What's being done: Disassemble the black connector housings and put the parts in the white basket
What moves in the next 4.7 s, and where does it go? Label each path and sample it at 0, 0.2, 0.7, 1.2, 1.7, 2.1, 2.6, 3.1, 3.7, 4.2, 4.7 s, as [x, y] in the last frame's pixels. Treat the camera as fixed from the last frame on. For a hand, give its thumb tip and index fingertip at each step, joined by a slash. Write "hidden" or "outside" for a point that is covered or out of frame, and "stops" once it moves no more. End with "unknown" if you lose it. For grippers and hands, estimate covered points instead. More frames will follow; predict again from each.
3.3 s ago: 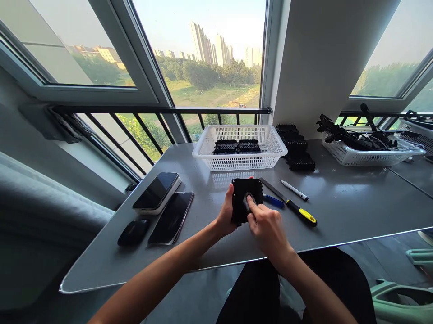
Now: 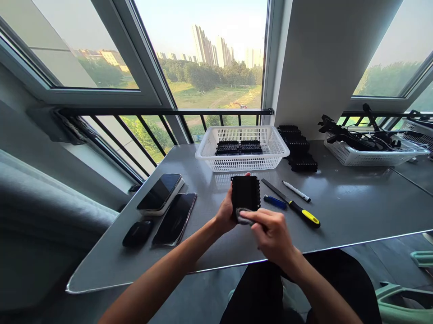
black connector housing: [246, 196] [250, 207] [246, 200] [251, 202] [250, 204] [246, 203] [247, 203] [249, 207] [250, 206] [247, 204] [253, 210]
grey cloth: [244, 216] [254, 191] [258, 201] [265, 190] [269, 193] [264, 196] [271, 187] [261, 195] [269, 188] [253, 208] [268, 189]
left hand: [236, 182]/[246, 174] [246, 188]/[257, 183] [236, 184]/[255, 191] [250, 191]/[249, 185] [251, 192]/[251, 190] [246, 189]/[245, 187] [247, 187]/[245, 187] [248, 189]/[248, 192] [249, 188]/[250, 191] [243, 185]/[245, 192] [245, 185]/[253, 196]
right hand: [250, 225]/[234, 219] [261, 210]/[249, 193] [265, 212]/[250, 204] [268, 199]/[261, 184] [271, 200]/[263, 187] [267, 206]/[258, 194] [279, 198]/[268, 184] [265, 205]/[254, 193] [277, 197]/[268, 182] [259, 216]/[248, 210] [273, 199]/[264, 183]

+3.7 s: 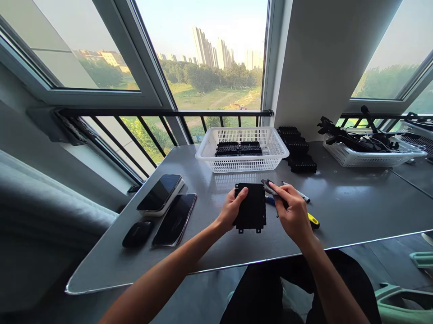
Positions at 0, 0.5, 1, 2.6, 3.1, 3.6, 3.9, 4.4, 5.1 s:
black connector housing: [250, 206] [247, 204] [253, 210] [247, 203] [254, 223] [245, 201] [242, 191] [251, 186] [256, 204]
grey cloth: [269, 188] [253, 209] [268, 190] [247, 230] [254, 194] [244, 236] [262, 200] [270, 197] [279, 188]
left hand: [249, 188]/[250, 192] [244, 186]/[245, 193] [245, 186]/[253, 196] [232, 183]/[243, 190] [245, 190]/[256, 205] [232, 180]/[243, 189] [237, 183]/[232, 182] [247, 192]/[243, 180] [261, 204]/[258, 192]
right hand: [277, 197]/[268, 182] [259, 216]/[248, 210] [273, 200]/[264, 184] [256, 228]/[242, 230] [263, 204]/[252, 191] [255, 233]/[239, 237] [266, 206]/[261, 189] [270, 194]/[268, 187] [278, 190]/[275, 179]

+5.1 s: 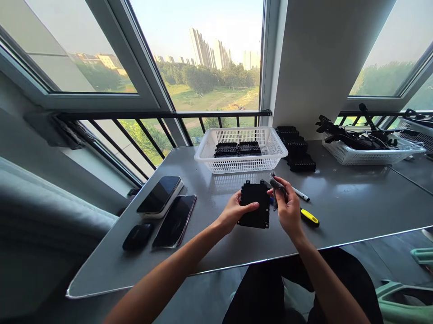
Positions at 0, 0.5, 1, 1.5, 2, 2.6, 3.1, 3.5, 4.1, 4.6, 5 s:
black connector housing: [255, 204] [250, 203] [240, 193] [239, 190] [247, 198] [240, 190] [250, 196] [264, 182] [250, 178] [259, 184] [265, 187]
grey cloth: [278, 188] [268, 188] [256, 198] [267, 209] [264, 190] [266, 206] [268, 210] [261, 214] stops
white marker pen: [299, 193] [299, 193] [299, 193] [299, 193] [299, 193] [299, 193] [299, 193] [299, 193] [293, 188] [301, 179] [287, 187]
left hand: [260, 204]/[257, 193] [255, 195]/[253, 191] [243, 185]/[241, 183] [242, 184]/[239, 180] [249, 190]/[247, 187] [244, 187]/[238, 181] [243, 198]/[241, 208] [247, 190]/[249, 180] [246, 190]/[244, 186] [254, 196]/[250, 190] [258, 201]/[255, 194]
right hand: [277, 190]/[274, 179] [273, 198]/[265, 182] [263, 206]/[252, 194] [271, 202]/[263, 212] [268, 202]/[259, 185] [270, 205]/[260, 214] [267, 195]/[264, 181] [270, 190]/[271, 176] [296, 190]/[297, 191] [299, 183]/[302, 173] [277, 191]/[279, 195]

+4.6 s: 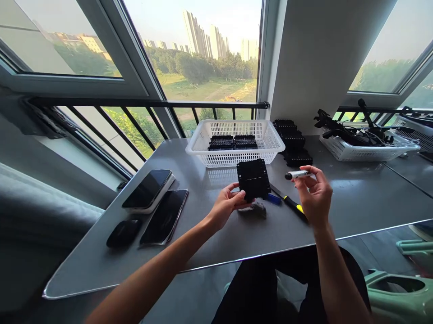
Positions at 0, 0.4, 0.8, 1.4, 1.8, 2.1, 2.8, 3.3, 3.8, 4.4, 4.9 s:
black connector housing: [254, 179] [260, 182] [261, 183] [260, 183] [259, 184] [259, 185] [262, 189] [264, 191] [259, 187] [253, 187] [248, 193]
white marker pen: [298, 175] [283, 183] [278, 186] [277, 186] [285, 186] [282, 190] [286, 188] [285, 186] [301, 177] [287, 184] [286, 188]
left hand: [249, 192]/[245, 186] [253, 196]/[249, 189] [253, 197]/[251, 190] [254, 198]/[249, 189] [252, 196]/[248, 187] [252, 195]/[248, 186] [254, 199]/[251, 189] [257, 203]/[254, 190] [252, 196]/[249, 186] [239, 184]/[241, 182] [233, 176]/[233, 176]
right hand: [296, 178]/[299, 168] [273, 187]/[274, 191] [267, 191]/[269, 195] [266, 190]/[269, 195] [273, 187]/[272, 187] [271, 191]/[268, 188] [276, 186]/[273, 179] [276, 184]/[273, 176] [288, 181]/[291, 167] [293, 192]/[282, 184] [262, 185]/[259, 189]

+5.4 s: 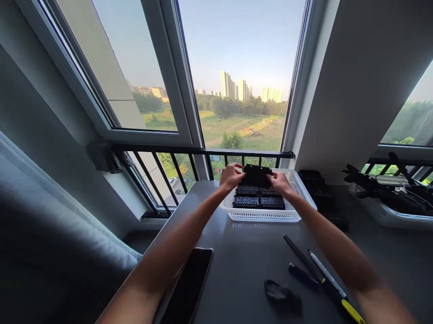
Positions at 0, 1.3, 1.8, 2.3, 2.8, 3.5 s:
black connector housing: [256, 176] [248, 186] [248, 182] stops
black connector housing: [333, 220] [333, 220] [331, 220] [329, 220] [332, 221] [286, 247]
left hand: [245, 175]/[243, 170] [244, 185]/[242, 181] [234, 177]/[239, 173] [249, 238]/[253, 232] [253, 247]/[259, 242] [271, 262]/[270, 243]

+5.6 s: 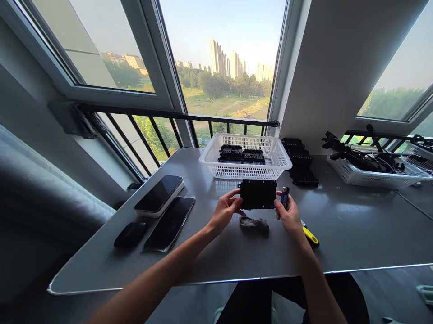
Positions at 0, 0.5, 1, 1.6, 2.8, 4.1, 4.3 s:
black connector housing: [258, 194] [259, 194] [259, 196] [265, 196] [264, 196] [262, 196] [265, 201]
blue lighter: hidden [285, 199] [286, 199] [288, 200] [287, 199] [275, 213] [261, 221]
left hand: [244, 198]/[244, 191] [244, 195]/[242, 188] [243, 195]/[240, 190] [228, 187]/[224, 180] [241, 194]/[246, 193] [248, 205]/[248, 195] [251, 210]/[251, 201]

